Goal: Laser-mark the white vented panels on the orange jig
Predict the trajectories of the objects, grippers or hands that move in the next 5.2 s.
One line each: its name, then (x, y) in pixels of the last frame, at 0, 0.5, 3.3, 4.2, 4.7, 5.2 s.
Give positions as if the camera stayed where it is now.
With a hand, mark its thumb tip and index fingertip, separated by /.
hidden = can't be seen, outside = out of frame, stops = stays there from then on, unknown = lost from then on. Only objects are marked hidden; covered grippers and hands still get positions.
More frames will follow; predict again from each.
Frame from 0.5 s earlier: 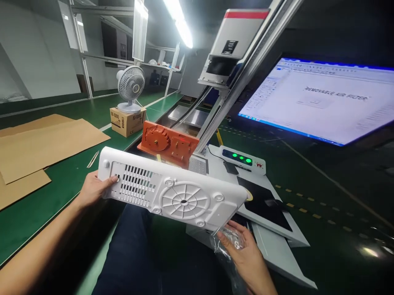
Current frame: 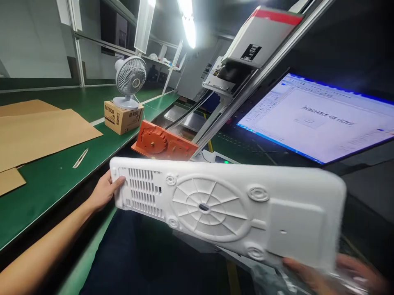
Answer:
white vented plastic panel: (206, 207) hidden (171, 150) (169, 147) stops
clear plastic bag: hidden hidden (204, 199) (209, 212) (213, 220) (211, 221)
left hand: (125, 176)/(124, 173) outside/(350, 267) (140, 138)/(135, 130) (163, 128)/(161, 127) (163, 135)/(161, 127) (160, 144)/(161, 127)

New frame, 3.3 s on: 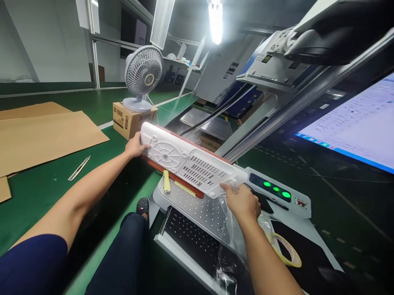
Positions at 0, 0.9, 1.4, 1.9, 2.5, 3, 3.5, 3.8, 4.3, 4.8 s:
clear plastic bag: (234, 242) (246, 270) (254, 291) (252, 291) outside outside outside outside outside outside
left hand: (149, 146)/(143, 136) (177, 135)/(175, 134) (177, 145)/(175, 134) (172, 155)/(174, 133) (134, 161)/(133, 147) (116, 163)/(112, 155) stops

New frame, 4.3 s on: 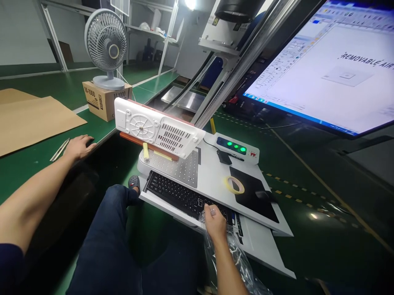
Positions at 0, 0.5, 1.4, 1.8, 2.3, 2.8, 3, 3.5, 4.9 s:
clear plastic bag: (234, 264) (236, 266) (235, 264) (235, 263) (235, 263) (235, 262) (235, 262) (234, 262) (203, 211)
left hand: (96, 143)/(93, 140) (96, 144)/(93, 140) (97, 143)/(93, 140) (97, 143)/(93, 140) (97, 143)/(93, 140) (97, 143)/(93, 140) (97, 143)/(93, 140) (96, 143)/(93, 140) (128, 124)/(119, 114)
right hand: (206, 205)/(207, 212) (206, 205)/(207, 213) (206, 205)/(207, 213) (206, 205)/(207, 213) (205, 205)/(207, 213) (205, 205)/(207, 213) (205, 205)/(207, 213) (205, 205)/(207, 213) (187, 150)/(196, 150)

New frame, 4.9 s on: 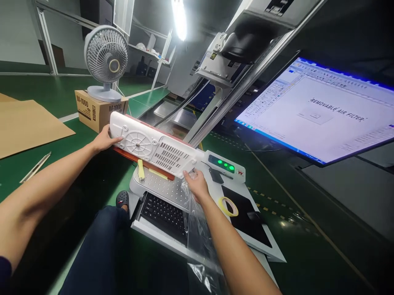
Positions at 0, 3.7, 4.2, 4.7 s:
white vented plastic panel: (154, 147) hidden hidden outside
clear plastic bag: (202, 242) hidden outside hidden

